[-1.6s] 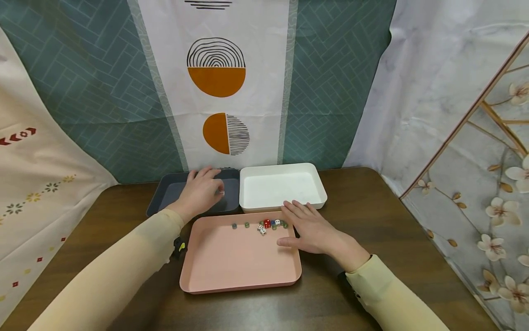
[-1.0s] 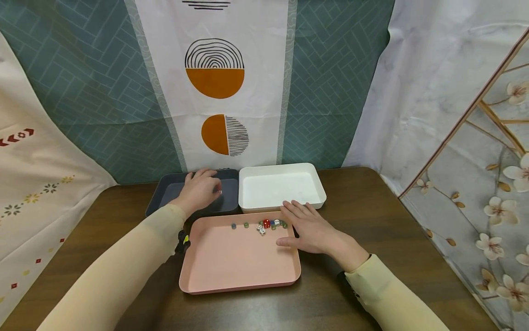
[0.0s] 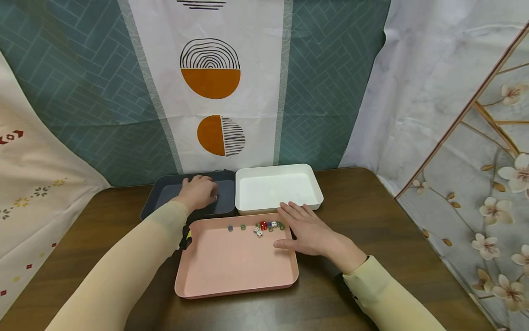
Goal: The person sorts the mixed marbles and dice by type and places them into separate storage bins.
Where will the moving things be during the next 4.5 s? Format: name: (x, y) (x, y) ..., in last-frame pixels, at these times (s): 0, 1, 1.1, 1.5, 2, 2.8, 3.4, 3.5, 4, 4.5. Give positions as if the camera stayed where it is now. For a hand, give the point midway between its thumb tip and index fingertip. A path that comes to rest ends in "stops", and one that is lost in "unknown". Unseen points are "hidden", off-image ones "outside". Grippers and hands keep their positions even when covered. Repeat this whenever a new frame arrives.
left hand: (212, 200) (216, 194) (220, 197) (232, 205) (250, 222) (257, 236) (257, 236) (256, 236) (256, 236) (254, 228)

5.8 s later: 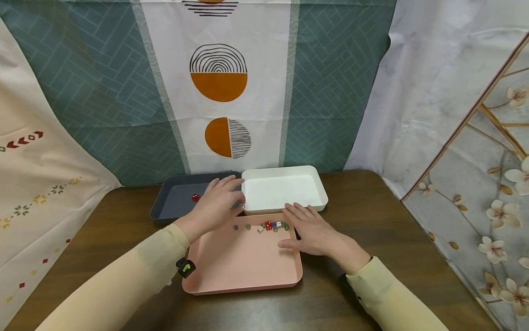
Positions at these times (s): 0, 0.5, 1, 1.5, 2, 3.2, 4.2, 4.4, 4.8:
small white die: (241, 206) (227, 194) (227, 193) hidden hidden hidden hidden hidden hidden
left hand: (239, 209) (226, 196) (225, 196) (224, 195) (225, 197) (225, 193) (235, 197) (240, 202) (249, 212)

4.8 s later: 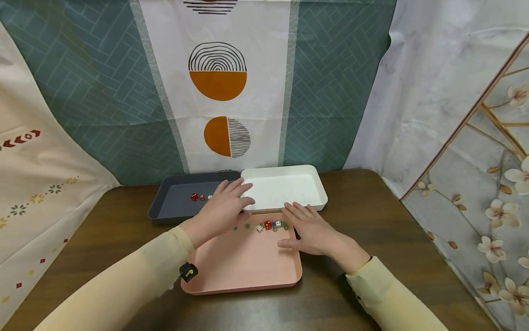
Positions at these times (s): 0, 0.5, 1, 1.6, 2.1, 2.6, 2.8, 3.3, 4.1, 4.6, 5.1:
small white die: (260, 229) (260, 229) (260, 229) (260, 229) (259, 229) (259, 229) (256, 227) (248, 216) (227, 199) (226, 200) hidden
left hand: (248, 211) (254, 225) (258, 228) (259, 229) (258, 230) (256, 230) (254, 229) (244, 221) (223, 203) stops

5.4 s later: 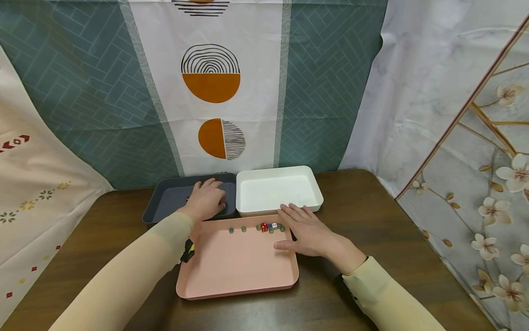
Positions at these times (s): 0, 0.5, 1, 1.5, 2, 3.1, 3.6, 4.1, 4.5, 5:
red die: (264, 227) (264, 227) (264, 227) (264, 227) (264, 227) (264, 227) (264, 227) (263, 229) (260, 225) (241, 210)
left hand: (219, 208) (219, 208) (219, 201) (228, 201) (245, 215) (262, 228) (263, 229) (261, 232) (256, 226) (238, 214)

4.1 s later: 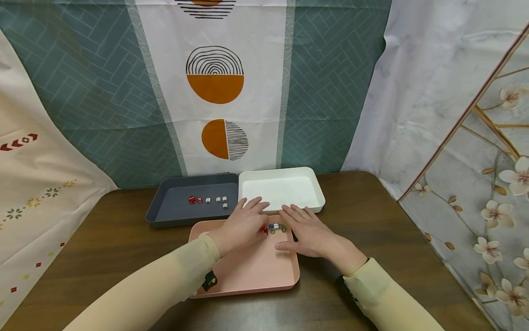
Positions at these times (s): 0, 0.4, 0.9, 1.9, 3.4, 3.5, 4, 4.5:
red die: (264, 229) (261, 225) (243, 210) (213, 199) (219, 204) (220, 205) hidden hidden
left hand: (263, 232) (258, 226) (240, 214) (210, 204) (216, 207) (216, 206) (225, 205) (245, 211)

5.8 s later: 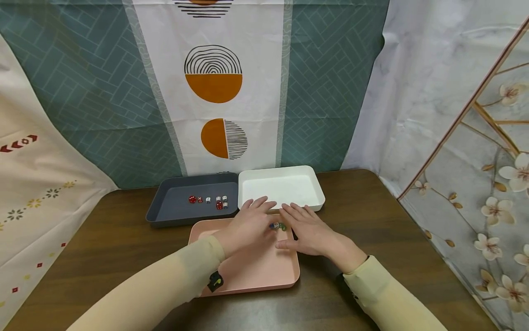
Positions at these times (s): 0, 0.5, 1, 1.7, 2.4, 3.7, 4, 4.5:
small white die: (276, 225) (276, 226) (275, 227) (251, 211) (218, 199) (209, 205) stops
left hand: (277, 226) (277, 230) (275, 230) (247, 216) (213, 202) (205, 207) stops

